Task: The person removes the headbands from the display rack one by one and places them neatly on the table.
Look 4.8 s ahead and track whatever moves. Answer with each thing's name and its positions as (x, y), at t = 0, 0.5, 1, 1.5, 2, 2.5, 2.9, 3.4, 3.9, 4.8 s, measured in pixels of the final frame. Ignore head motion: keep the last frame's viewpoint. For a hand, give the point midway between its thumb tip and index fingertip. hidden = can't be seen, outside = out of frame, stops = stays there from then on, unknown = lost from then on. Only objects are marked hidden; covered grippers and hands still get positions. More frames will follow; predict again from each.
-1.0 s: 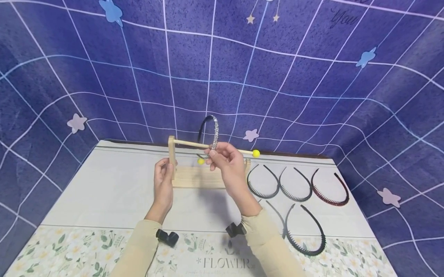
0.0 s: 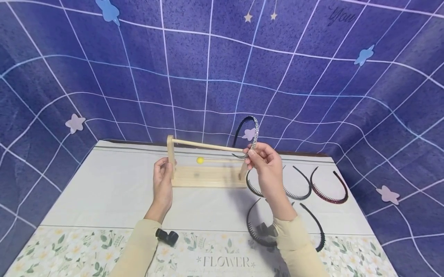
black headband with silver rhinestones: (246, 136) (264, 137) (276, 146) (292, 161) (304, 170) (314, 194) (327, 208) (340, 218) (345, 227) (343, 230)
right hand: (244, 150) (261, 151) (274, 156) (288, 174) (304, 185) (321, 212) (335, 226) (349, 237) (356, 246) (354, 251)

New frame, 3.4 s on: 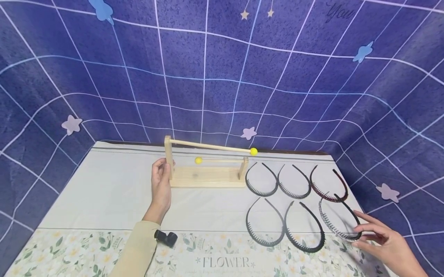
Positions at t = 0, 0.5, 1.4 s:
black headband with silver rhinestones: (340, 217) (345, 226) (343, 229)
right hand: (349, 236) (356, 245) (354, 250)

